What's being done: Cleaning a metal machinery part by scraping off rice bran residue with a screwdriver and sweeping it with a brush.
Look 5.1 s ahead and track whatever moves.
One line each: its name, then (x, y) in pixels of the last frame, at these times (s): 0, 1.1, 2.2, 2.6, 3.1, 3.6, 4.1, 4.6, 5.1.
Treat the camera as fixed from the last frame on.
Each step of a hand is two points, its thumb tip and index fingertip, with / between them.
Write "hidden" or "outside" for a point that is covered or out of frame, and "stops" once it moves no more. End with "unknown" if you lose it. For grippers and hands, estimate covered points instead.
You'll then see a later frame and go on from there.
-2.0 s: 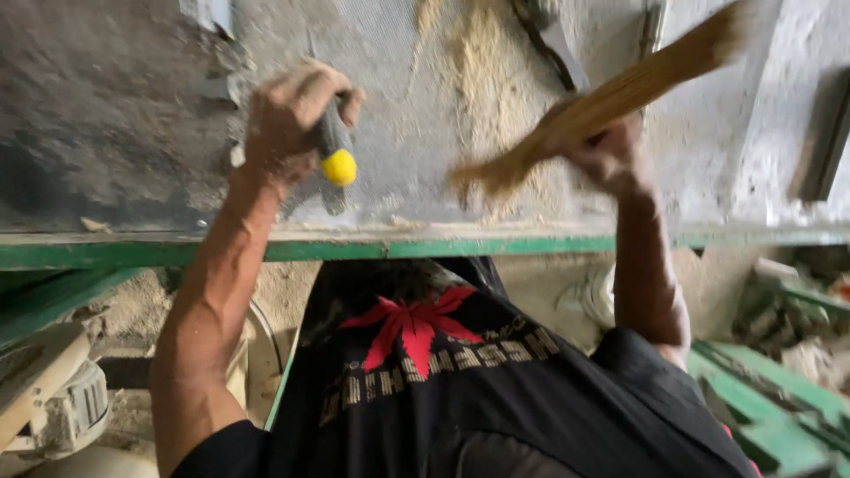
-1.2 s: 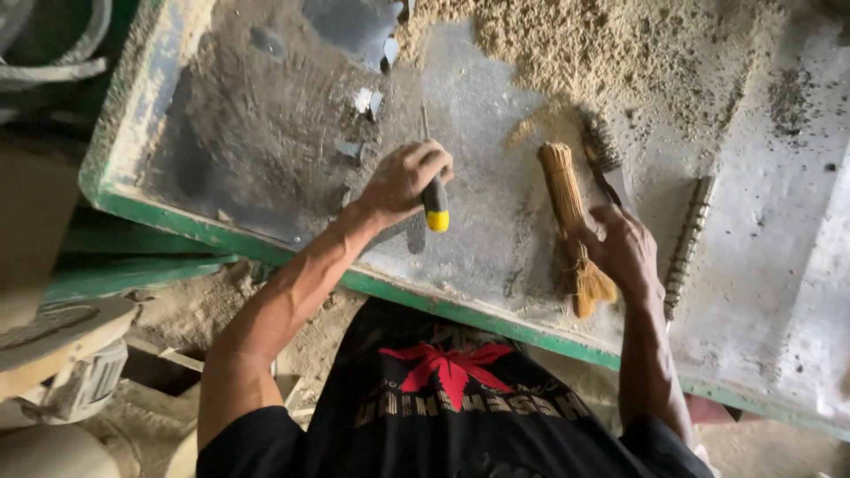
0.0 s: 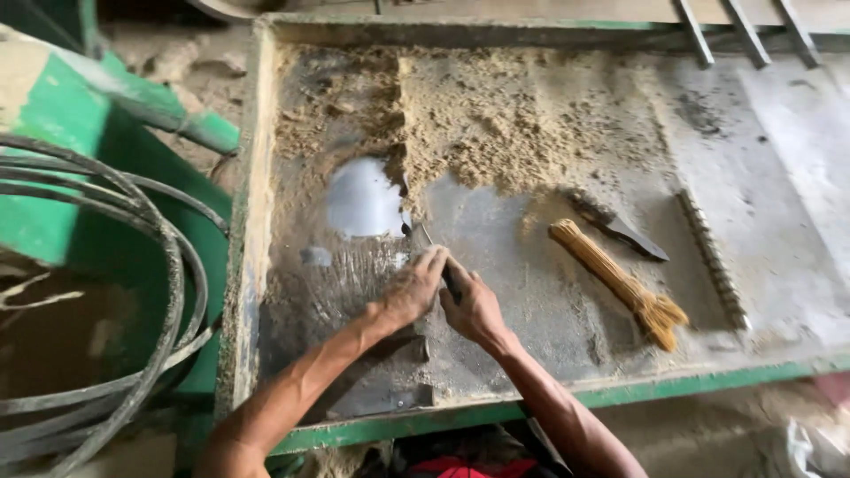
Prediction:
screwdriver with black and yellow handle: (444, 266) (442, 232) (430, 210) (426, 202) (412, 186) (435, 218) hidden hidden hidden
left hand: (433, 271)/(445, 245) (444, 262)/(470, 233) (417, 210)/(447, 192) (430, 221)/(449, 193) (424, 205)/(439, 179) (436, 237)/(458, 205) (428, 184)/(446, 166) (439, 198)/(451, 178) (430, 216)/(447, 196)
right hand: (447, 289)/(450, 249) (444, 244)/(446, 255) (419, 208)/(423, 198) (432, 220)/(433, 217) (423, 201)/(423, 197) (443, 226)/(445, 238) (436, 188)/(435, 195) (435, 197)/(442, 201) (436, 223)/(432, 231)

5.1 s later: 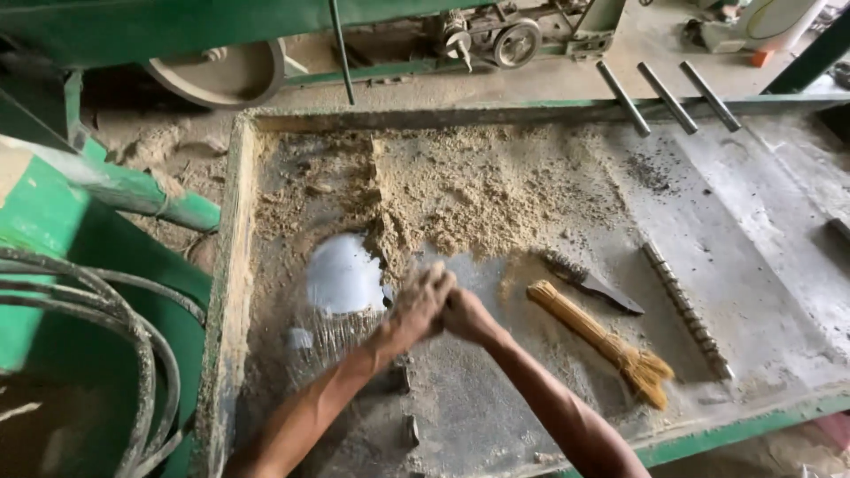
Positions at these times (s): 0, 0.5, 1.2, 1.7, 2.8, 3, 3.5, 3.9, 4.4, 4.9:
screwdriver with black and yellow handle: hidden hidden hidden (444, 300) hidden hidden (434, 279) (435, 310) (445, 346) (440, 338)
left hand: (436, 295)/(450, 273) (408, 252)/(432, 234) (418, 269)/(441, 255) (458, 310)/(457, 290) (427, 253)/(443, 235) (439, 287)/(454, 261) (432, 313)/(442, 266) (433, 337)/(444, 287) (462, 392)/(460, 339) (450, 362)/(463, 324)
right hand: (442, 300)/(440, 308) (424, 267)/(430, 276) (432, 278)/(435, 291) (450, 315)/(455, 331) (439, 259)/(446, 265) (447, 286)/(453, 296) (439, 299)/(438, 289) (439, 328)/(442, 314) (455, 366)/(457, 376) (449, 358)/(443, 356)

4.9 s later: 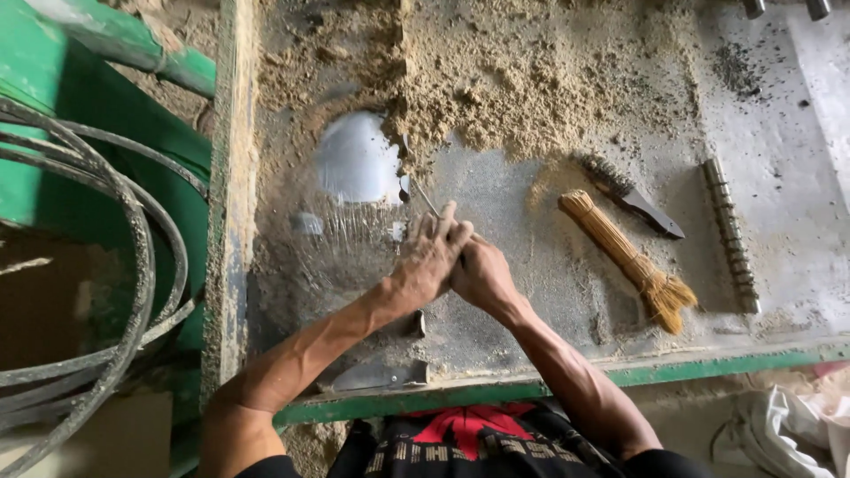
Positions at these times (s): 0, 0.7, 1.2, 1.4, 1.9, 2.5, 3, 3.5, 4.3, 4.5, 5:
screwdriver with black and yellow handle: (446, 227) (452, 228) (449, 230) (452, 230) (445, 225) (451, 211) (443, 193) (448, 199) (457, 210) stops
left hand: (451, 252)/(473, 216) (442, 259)/(472, 220) (449, 265)/(467, 222) (456, 267)/(472, 222) (443, 252)/(464, 221) (444, 244)/(467, 204) (441, 212)/(461, 186) (439, 229)/(461, 200) (438, 200)/(462, 174) (446, 227)/(469, 201) (431, 184)/(453, 157)
right hand: (452, 247)/(446, 245) (457, 250)/(450, 240) (454, 249)/(445, 238) (456, 251)/(450, 237) (452, 247)/(445, 238) (449, 233)/(446, 219) (447, 211)/(443, 217) (441, 232)/(440, 210) (448, 203)/(441, 182) (462, 230)/(455, 203) (439, 184)/(433, 171)

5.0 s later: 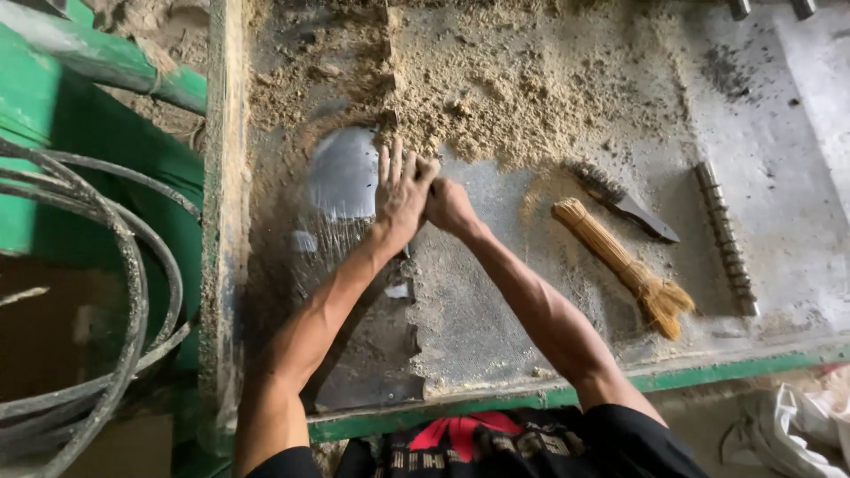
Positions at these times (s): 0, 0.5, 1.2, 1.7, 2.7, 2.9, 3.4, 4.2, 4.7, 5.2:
screwdriver with black and yellow handle: (444, 217) (444, 216) (459, 221) (454, 235) (446, 226) (450, 228) (457, 235) (463, 207) (472, 230) hidden
left hand: (417, 189)/(437, 162) (436, 226)/(461, 199) (464, 242)/(483, 213) (459, 249)/(474, 226) (454, 245)/(468, 220) (438, 199)/(458, 181) (463, 242)/(483, 227) (458, 229)/(479, 205) (470, 248)/(490, 224) (458, 205)/(477, 183)
right hand: (424, 189)/(418, 176) (444, 223)/(440, 197) (463, 238)/(457, 213) (459, 250)/(452, 229) (451, 237)/(446, 211) (443, 206)/(437, 202) (456, 249)/(453, 229) (462, 227)/(461, 220) (475, 246)/(469, 242) (461, 208)/(460, 209)

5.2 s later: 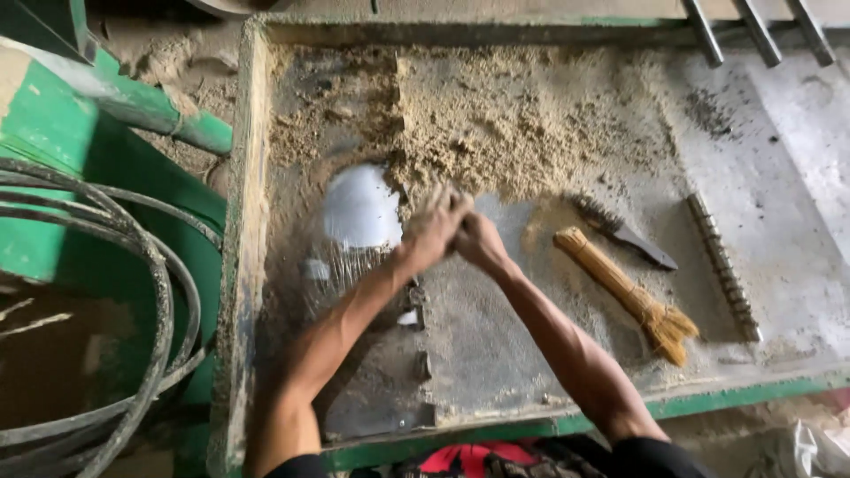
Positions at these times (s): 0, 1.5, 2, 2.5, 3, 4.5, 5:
screwdriver with black and yellow handle: hidden (455, 228) (452, 239) (450, 251) (449, 239) (453, 246) (446, 205)
left hand: (450, 218)/(467, 196) (461, 252)/(472, 223) (440, 218)/(461, 207) (464, 283)/(470, 250) (446, 259)/(466, 238) (468, 281)/(476, 246) (451, 226)/(466, 204)
right hand: (452, 221)/(452, 221) (462, 244)/(457, 250) (450, 226)/(446, 236) (456, 267)/(449, 250) (456, 255)/(449, 243) (457, 261)/(452, 240) (449, 216)/(442, 225)

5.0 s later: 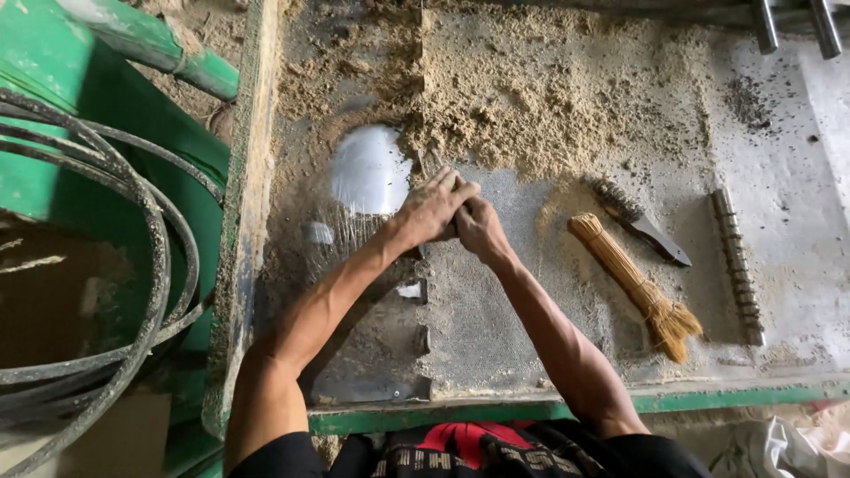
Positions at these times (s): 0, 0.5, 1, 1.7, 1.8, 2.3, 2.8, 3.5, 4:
screwdriver with black and yellow handle: (456, 194) (463, 227) (473, 233) (458, 240) (456, 246) (448, 231) (441, 199) (469, 228) (471, 232)
left hand: (459, 216)/(477, 195) (469, 254)/(485, 225) (482, 266)/(494, 232) (469, 265)/(481, 237) (458, 270)/(476, 246) (449, 264)/(465, 230) (430, 216)/(459, 185) (431, 244)/(403, 231) (426, 241)/(413, 259)
right hand: (458, 206)/(450, 214) (465, 242)/(457, 242) (474, 245)/(467, 228) (465, 253)/(453, 251) (464, 260)/(453, 248) (456, 252)/(448, 242) (442, 214)/(443, 185) (471, 253)/(469, 218) (476, 254)/(473, 222)

